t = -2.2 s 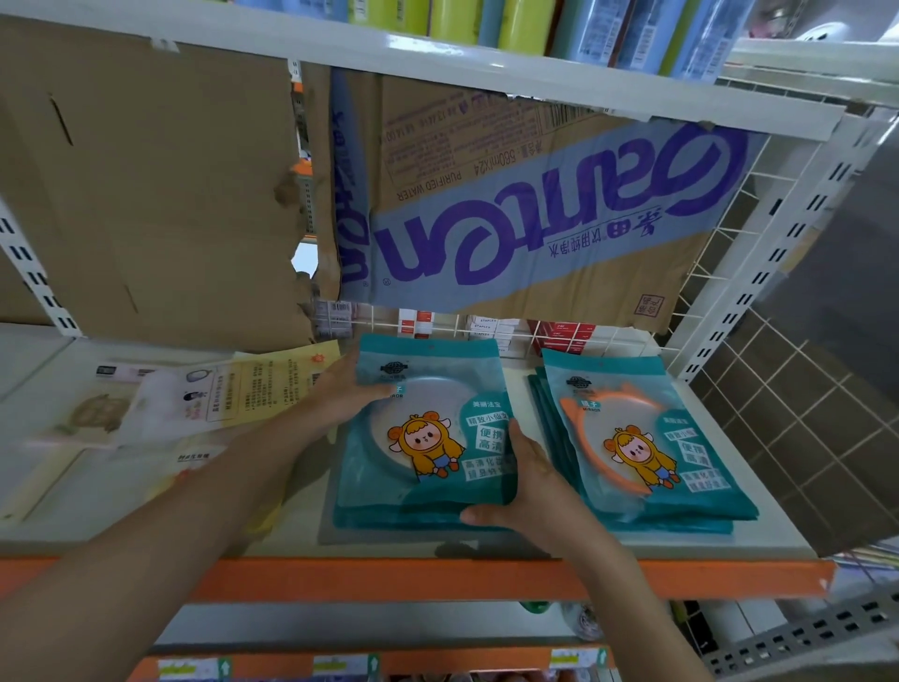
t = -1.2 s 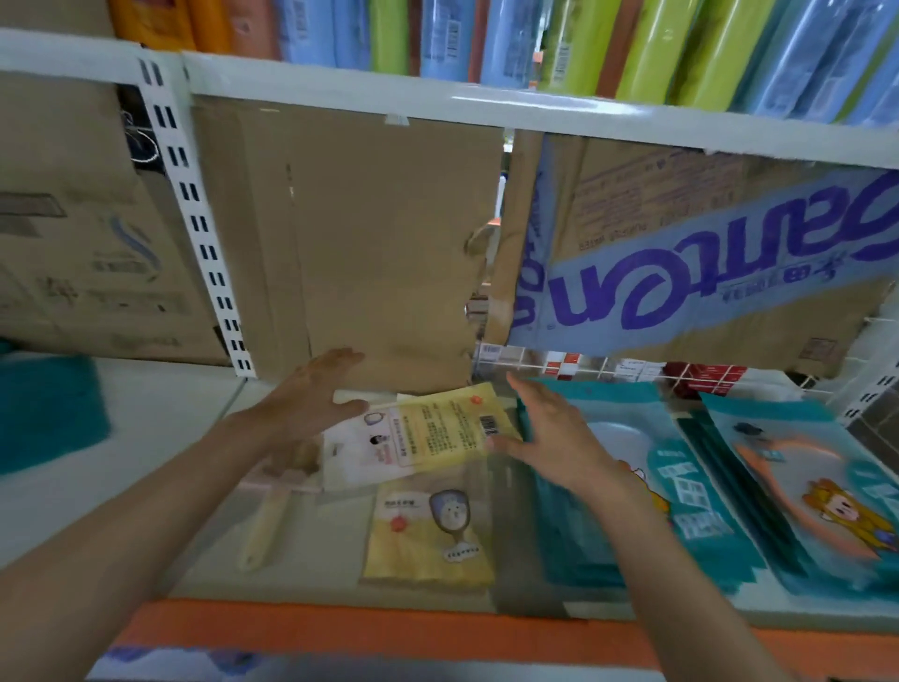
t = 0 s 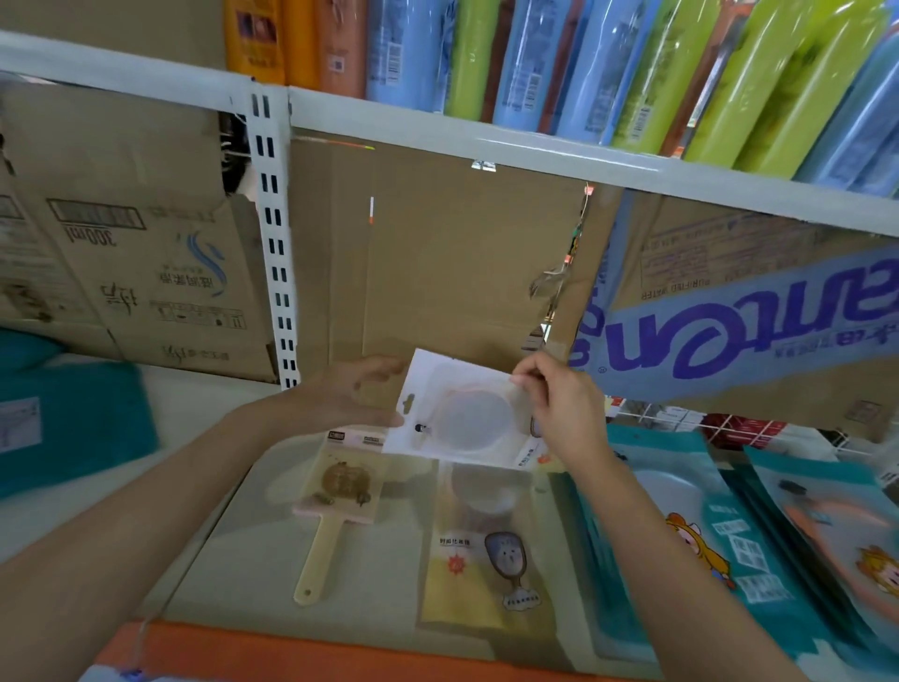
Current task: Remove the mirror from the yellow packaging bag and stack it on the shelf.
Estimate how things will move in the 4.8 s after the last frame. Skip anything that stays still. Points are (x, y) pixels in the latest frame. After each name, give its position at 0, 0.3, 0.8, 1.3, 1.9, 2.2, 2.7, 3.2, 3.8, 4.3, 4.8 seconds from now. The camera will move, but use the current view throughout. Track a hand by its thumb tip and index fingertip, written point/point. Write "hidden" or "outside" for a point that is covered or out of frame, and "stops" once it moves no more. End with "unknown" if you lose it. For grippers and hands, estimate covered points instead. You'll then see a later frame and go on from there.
yellow-white packet with pink mirror: (471, 415) (481, 389) (474, 420) (486, 489) (482, 529) (482, 532) (480, 529) (486, 524) stops
left hand: (411, 431)/(418, 368) (447, 384)/(405, 388) (455, 365)/(414, 356) (474, 413)/(470, 393) (475, 451)/(481, 422) (462, 430)/(453, 399) (472, 465)/(450, 428) (487, 632)/(447, 477) (477, 623)/(458, 480) (438, 499)/(426, 403) (212, 476)/(207, 386)
right hand: (524, 372)/(517, 378) (528, 358)/(525, 362) (517, 487)/(515, 470) (522, 547)/(533, 535) (508, 600)/(527, 577) (516, 568)/(548, 505) (497, 534)/(515, 525) (496, 632)/(539, 513) (498, 632)/(541, 508) (492, 553)/(520, 451) (285, 499)/(320, 402)

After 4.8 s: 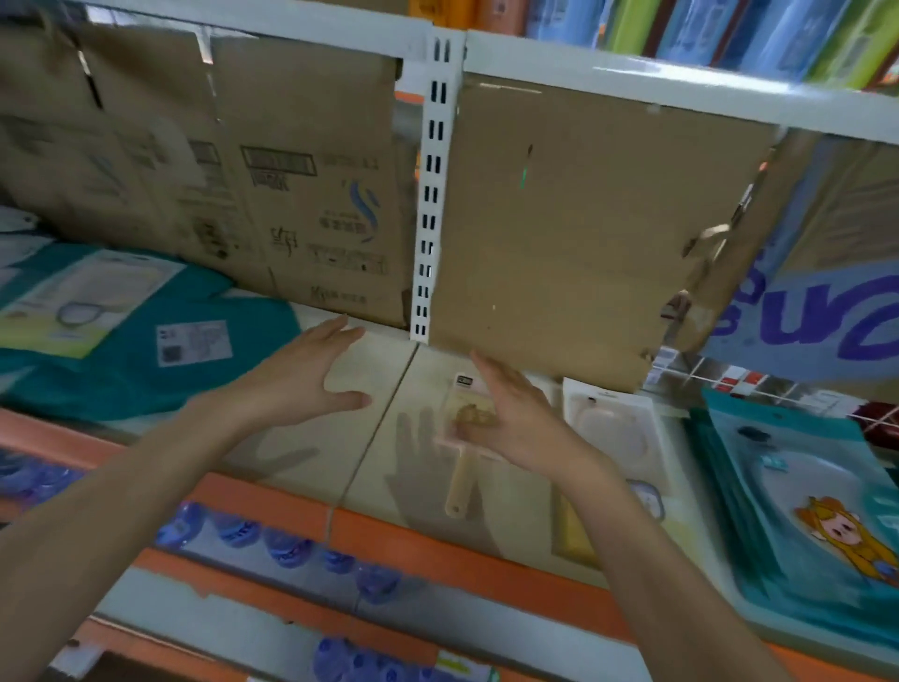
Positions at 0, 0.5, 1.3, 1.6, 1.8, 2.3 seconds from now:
yellow-white packet with yellow bear-ear mirror: (84, 300) (84, 300) (94, 323) (98, 324) (99, 323) (66, 281)
teal mirror bag: (190, 352) (190, 352) (198, 357) (199, 366) (193, 366) (163, 341)
left hand: (376, 395)/(368, 317) (100, 339)/(110, 267) (121, 288)/(141, 257) (119, 289)/(130, 269) (110, 287)/(120, 278) (102, 242)/(75, 196)
right hand: (441, 422)/(467, 341) (192, 364)/(233, 301) (171, 320)/(209, 293) (182, 327)/(217, 302) (191, 316)/(218, 299) (188, 284)/(192, 272)

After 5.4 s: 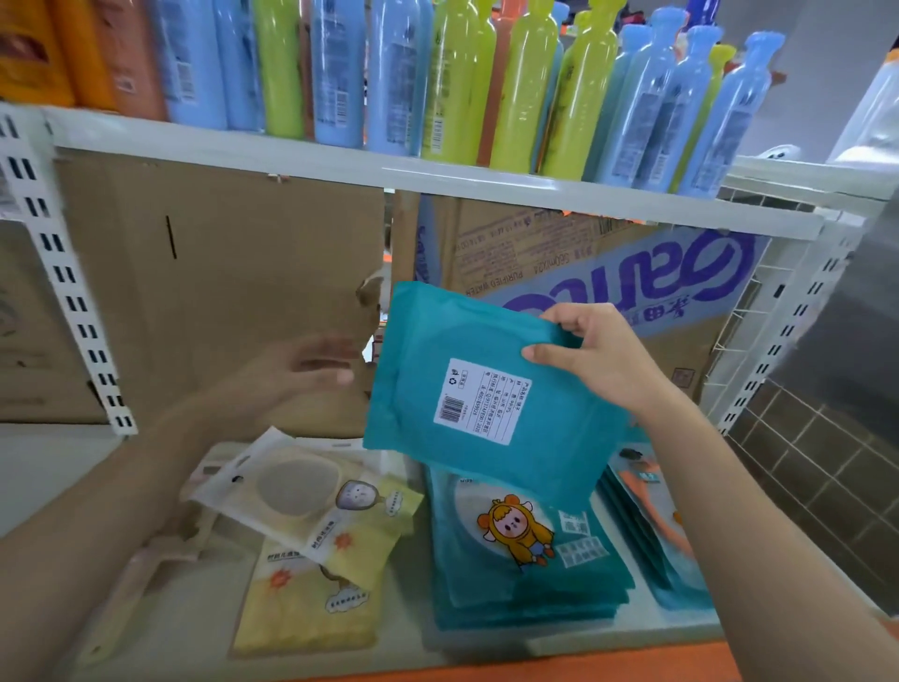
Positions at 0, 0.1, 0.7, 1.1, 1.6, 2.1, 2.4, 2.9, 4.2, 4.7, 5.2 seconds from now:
teal mirror bag: (494, 394) (482, 398) (444, 387) (440, 385) (472, 396) (456, 407) (444, 371) (450, 337) (561, 457) (636, 481) (637, 496)
left hand: (363, 376)/(376, 344) (387, 377)/(396, 343) (382, 357)/(385, 350) (380, 350)/(385, 358) (404, 301)/(410, 284) (438, 362)/(426, 354) (396, 361)/(385, 356) (373, 363)/(376, 358) (541, 463)/(540, 455) (668, 509)/(653, 486) (677, 517)/(676, 503)
right hand: (523, 351)/(524, 344) (512, 354)/(515, 347) (463, 479)/(461, 368) (495, 419)/(494, 403) (516, 391)/(528, 391) (511, 360)/(510, 334) (560, 393)/(593, 322) (507, 428)/(503, 404) (652, 449)/(661, 445) (732, 469)/(736, 460) (727, 479)/(721, 467)

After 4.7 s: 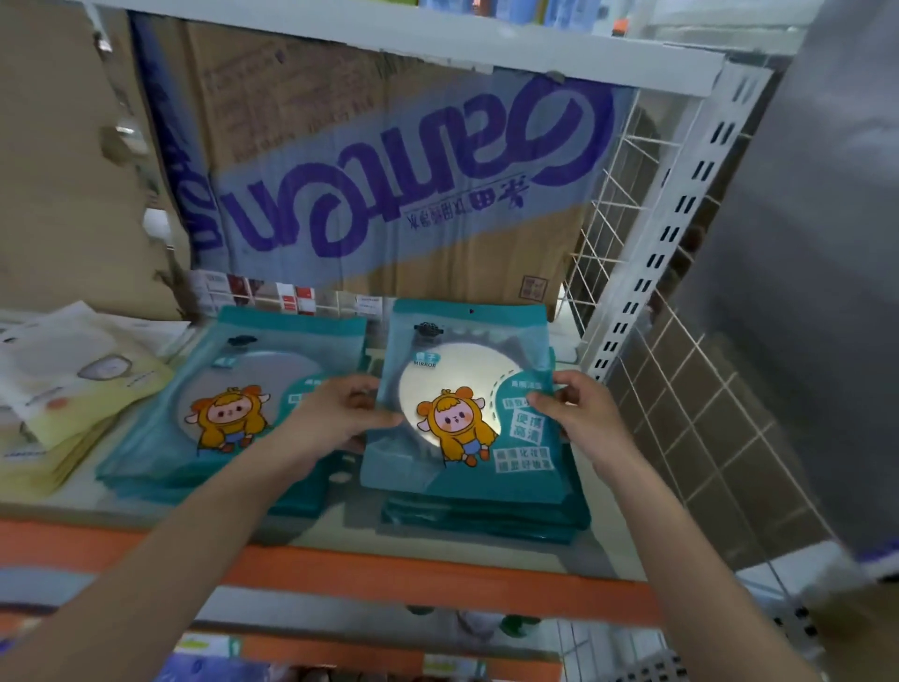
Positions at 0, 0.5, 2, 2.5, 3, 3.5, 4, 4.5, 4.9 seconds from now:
yellow-white packet with yellow bear-ear mirror: (67, 371) (67, 371) (67, 371) (67, 371) (77, 368) (70, 379) (22, 334) (30, 294) (52, 339)
teal mirror bag: (466, 402) (475, 420) (484, 429) (494, 422) stops
left hand: (403, 420)/(403, 394) (424, 432)/(424, 416) (415, 385)/(398, 326) (186, 357)/(200, 298) outside/(20, 283) outside outside outside (7, 276)/(4, 267)
right hand: (526, 391)/(533, 382) (532, 406)/(540, 393) (531, 387)/(553, 349) (297, 351)/(315, 304) (95, 345)/(126, 312) (89, 370)/(121, 371) (20, 316)/(30, 315) (37, 295)/(34, 297) (30, 377)/(65, 368)

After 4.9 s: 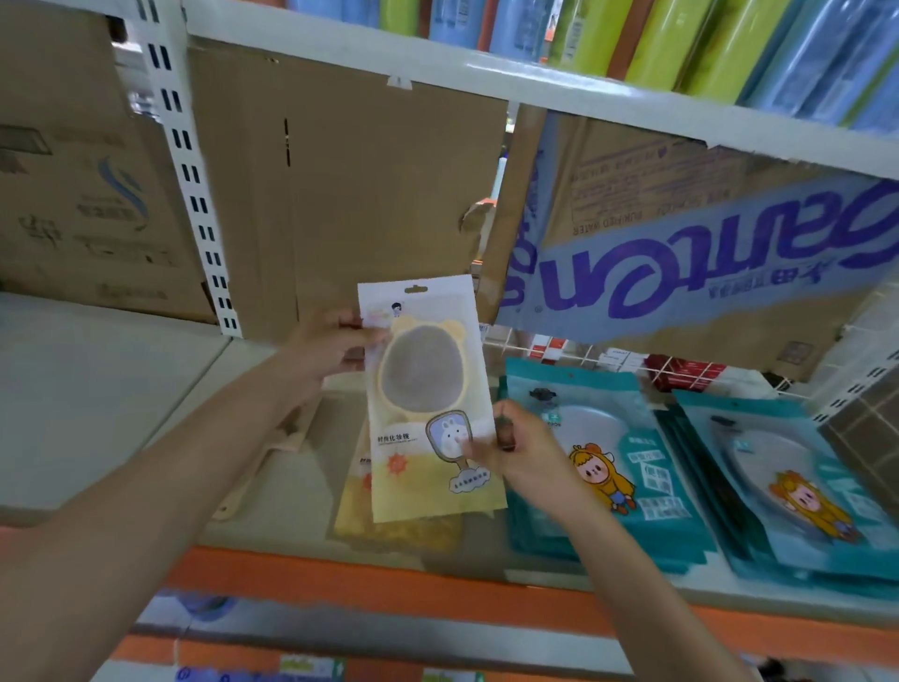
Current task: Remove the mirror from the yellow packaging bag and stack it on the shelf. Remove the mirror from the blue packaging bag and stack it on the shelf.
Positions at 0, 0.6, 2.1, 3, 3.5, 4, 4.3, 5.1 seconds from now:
yellow-white packet with yellow bear-ear mirror: (430, 398) (412, 441) (413, 449) (411, 423) stops
left hand: (387, 337)/(390, 329) (390, 380)/(390, 375) (390, 411)/(380, 381) (191, 472)/(153, 389) outside outside outside outside
right hand: (457, 440)/(469, 429) (435, 480)/(451, 448) (435, 433)/(463, 434) (345, 469)/(385, 411) outside outside outside outside

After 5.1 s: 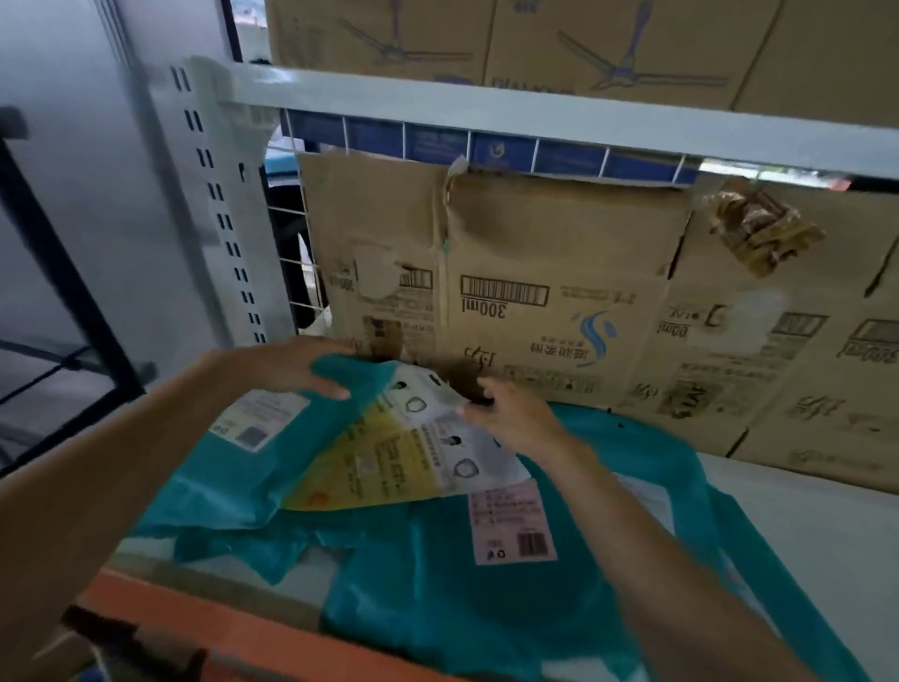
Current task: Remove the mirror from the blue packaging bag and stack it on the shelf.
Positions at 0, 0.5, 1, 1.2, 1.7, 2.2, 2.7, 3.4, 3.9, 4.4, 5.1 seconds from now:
teal mirror bag: (253, 439) (251, 445) (238, 421) (237, 392) (352, 344) (821, 479) outside outside outside outside outside
yellow-white mirror packet with printed back: (386, 422) (376, 414) (373, 370) (373, 361) (575, 398) outside outside outside outside outside outside
left hand: (369, 394)/(361, 351) (329, 399)/(343, 360) (315, 346)/(314, 338) (304, 317)/(297, 306) (408, 259)/(399, 247) (813, 356)/(802, 344) outside outside outside outside outside
right hand: (456, 405)/(478, 380) (413, 397)/(442, 394) (438, 345)/(448, 341) (456, 314)/(472, 309) (619, 307)/(659, 308) outside outside outside outside outside outside

